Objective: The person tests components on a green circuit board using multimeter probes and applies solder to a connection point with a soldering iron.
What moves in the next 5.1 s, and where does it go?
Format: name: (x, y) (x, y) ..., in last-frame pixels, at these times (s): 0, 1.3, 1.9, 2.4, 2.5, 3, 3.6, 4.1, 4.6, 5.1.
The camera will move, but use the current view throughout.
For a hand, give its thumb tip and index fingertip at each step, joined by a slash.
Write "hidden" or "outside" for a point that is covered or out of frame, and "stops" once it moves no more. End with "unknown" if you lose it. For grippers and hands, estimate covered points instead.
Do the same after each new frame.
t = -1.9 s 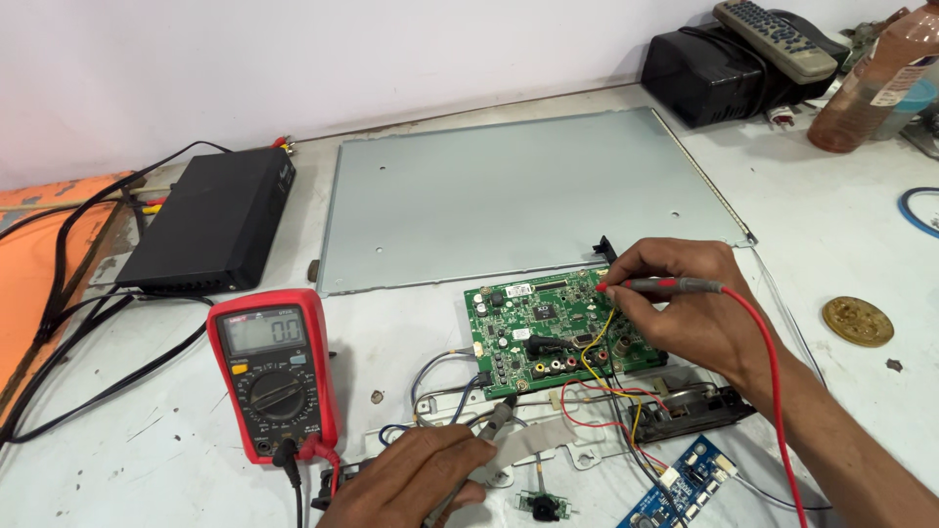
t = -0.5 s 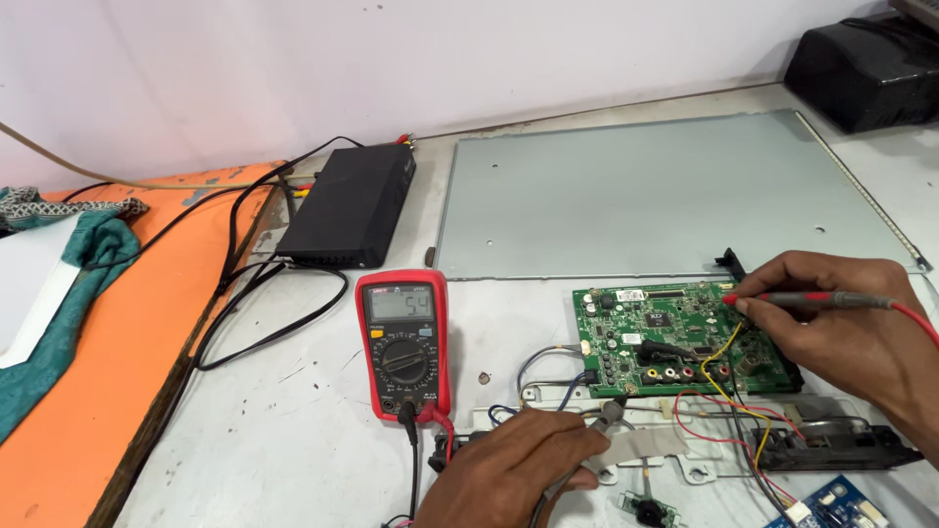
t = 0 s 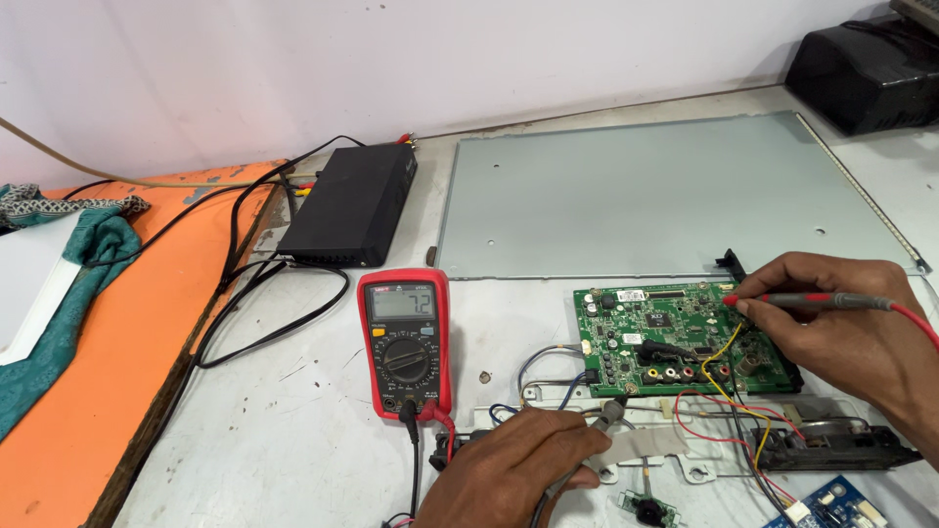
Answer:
red multimeter probe: (807, 299) (793, 293) (817, 287) (801, 259) (806, 256) (763, 271) (739, 280) stops
black multimeter probe: (591, 440) (554, 434) (557, 435) (571, 438) (575, 440) (580, 439) (580, 437) (582, 437) (589, 443) (589, 440)
left hand: (595, 481)/(601, 442) (546, 462)/(556, 440) (551, 468)/(562, 441) (566, 483)/(575, 442) (566, 483)/(579, 444) (582, 482)/(592, 441) (588, 483)/(594, 440) (589, 483)/(595, 440) stops
right hand: (735, 302)/(743, 299) (745, 303)/(736, 294) (754, 286)/(752, 270) (741, 273)/(736, 265) (746, 267)/(734, 266) (717, 287)/(726, 277) (716, 293)/(711, 280) (708, 295)/(708, 284) (720, 299)/(724, 295) (714, 299)/(723, 289)

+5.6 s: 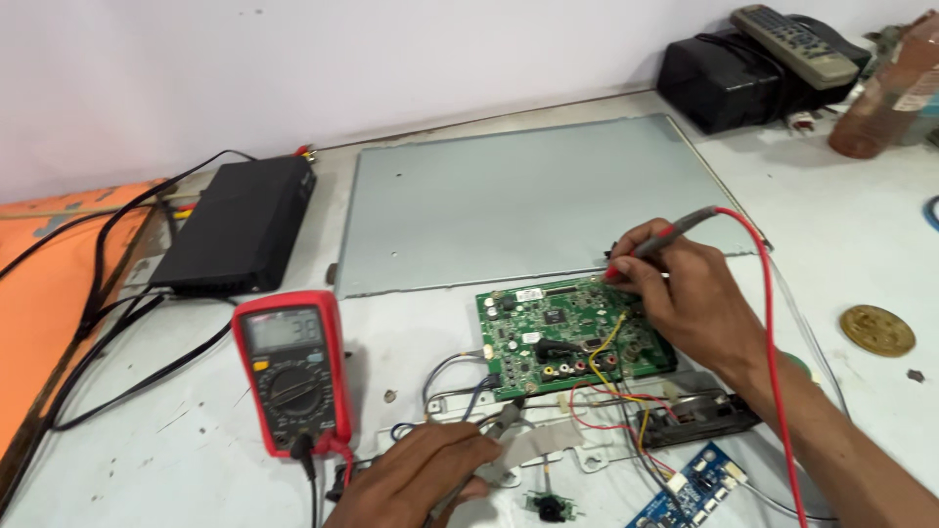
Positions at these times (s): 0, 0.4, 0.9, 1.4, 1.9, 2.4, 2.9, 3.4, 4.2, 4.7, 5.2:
red multimeter probe: (659, 238) (656, 246) (651, 248) (650, 251) (651, 252) (648, 252) (638, 253) (637, 253) (631, 254) (637, 252) (640, 250)
black multimeter probe: (483, 446) (475, 449) (474, 447) (478, 449) (492, 450) (490, 447) (479, 445) (459, 442) (468, 451) (458, 452) (457, 444)
left hand: (481, 487)/(490, 445) (477, 495)/(484, 450) (474, 493)/(481, 451) (474, 486)/(489, 447) (498, 486)/(501, 449) (488, 486)/(500, 444) (479, 484)/(487, 445) (460, 485)/(467, 447) (472, 491)/(478, 455) (469, 485)/(476, 448) (456, 483)/(467, 446)
right hand: (630, 258)/(623, 267) (628, 266)/(627, 269) (623, 270)/(620, 275) (615, 273)/(615, 273) (613, 274)/(622, 285) (621, 275)/(620, 279) (618, 274)/(614, 276) (613, 276)/(612, 279) (607, 277)/(601, 285) (617, 273)/(611, 282) (619, 272)/(611, 283)

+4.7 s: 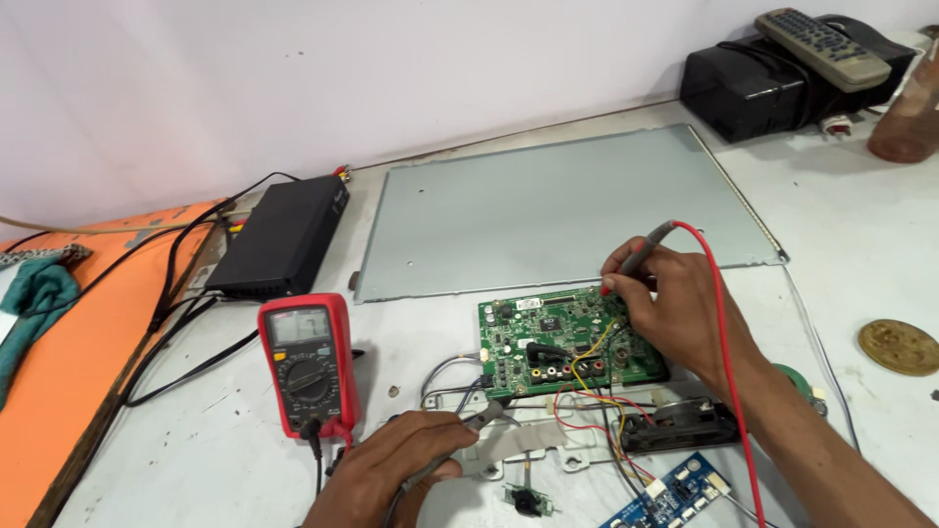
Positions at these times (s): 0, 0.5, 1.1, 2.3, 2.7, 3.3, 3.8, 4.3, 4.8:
red multimeter probe: (637, 255) (636, 253) (641, 257) (641, 251) (636, 251) (638, 250) (645, 246) (663, 236) (795, 186)
right hand: (616, 276)/(612, 285) (617, 274)/(610, 285) (610, 278)/(608, 280) (615, 276)/(613, 278) (614, 275)/(612, 280) (615, 273)/(612, 281) (620, 268)/(616, 274) (629, 255)/(629, 253) (723, 179)/(710, 176)

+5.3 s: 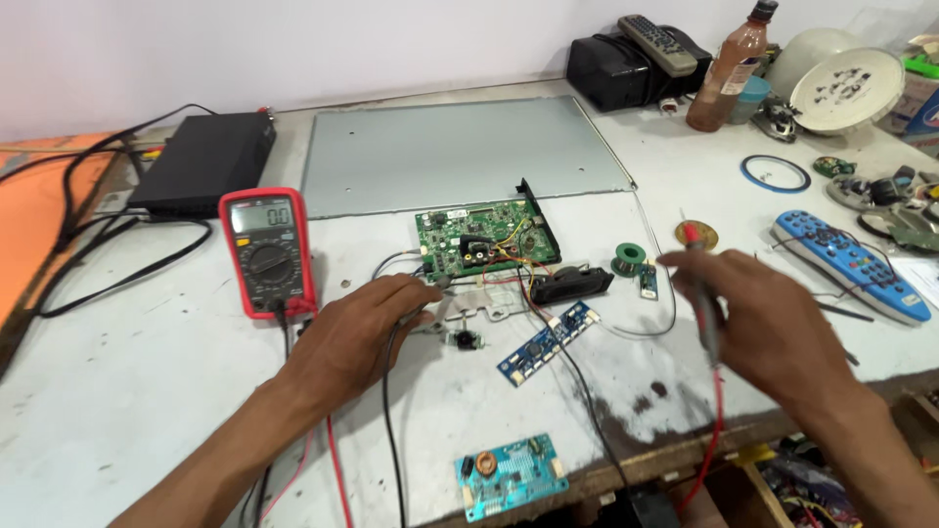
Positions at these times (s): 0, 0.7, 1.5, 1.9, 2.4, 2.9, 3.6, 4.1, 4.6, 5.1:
red multimeter probe: (703, 293) (631, 356) stops
black multimeter probe: (423, 301) (416, 308) (404, 328) hidden hidden hidden hidden (406, 318) stops
thin red wire: (496, 280) (496, 280) (496, 280) (496, 280) (513, 272) (519, 285) (542, 293) (558, 299) (538, 288) (547, 279)
left hand: (417, 323)/(430, 298) (417, 331)/(430, 308) (380, 360)/(397, 353) (432, 349)/(479, 324) (506, 278)/(505, 272) (512, 289)/(513, 284) (527, 290)/(535, 276) (546, 300)/(544, 291) (525, 293)/(530, 281) (538, 285)/(541, 274)
right hand: (684, 292)/(661, 259) (602, 509)/(597, 437) (633, 481)/(602, 435) (615, 445)/(592, 408) (592, 379)/(579, 357) (589, 366)/(589, 361) (565, 319)/(559, 304) (571, 307)/(575, 300) (701, 261)/(715, 214) (686, 259)/(705, 209)

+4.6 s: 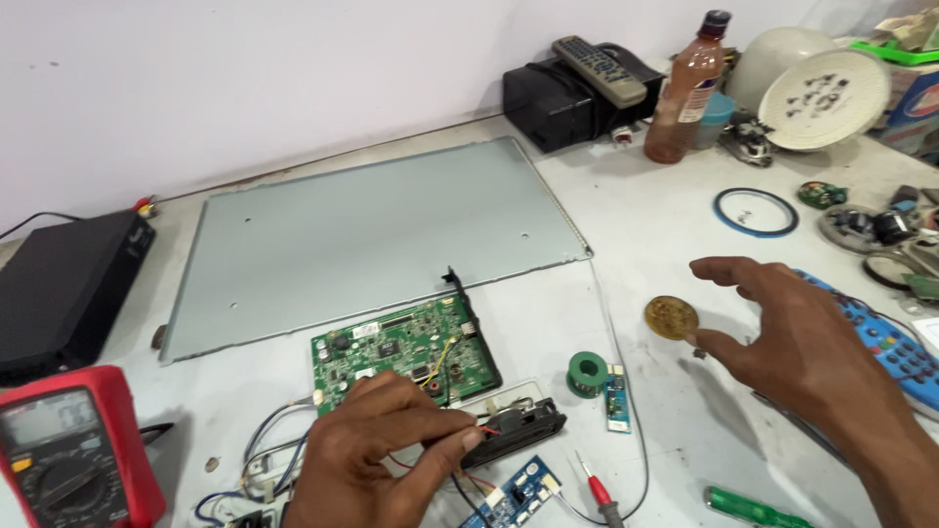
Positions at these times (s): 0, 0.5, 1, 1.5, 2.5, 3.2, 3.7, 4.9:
round tin of solder flux: (671, 317) (682, 307) (525, 387) (511, 421) (507, 429) (643, 305) (689, 330) (696, 356)
thin red wire: (481, 431) (486, 431) (453, 428) (442, 437) (433, 426) (401, 394) (403, 362) (404, 363)
left hand: (463, 444)/(468, 426) (474, 445)/(476, 430) (470, 424)/(467, 417) (473, 421)/(471, 410) (470, 413)/(468, 404) (410, 325)/(409, 327) (423, 303)/(423, 300) (414, 307)/(423, 307)
right hand: (699, 344)/(709, 278) (680, 333)/(694, 265) (539, 436)/(544, 310) (526, 470)/(547, 334) (525, 473)/(552, 333) (651, 334)/(704, 220) (680, 362)/(699, 310) (698, 380)/(704, 331)

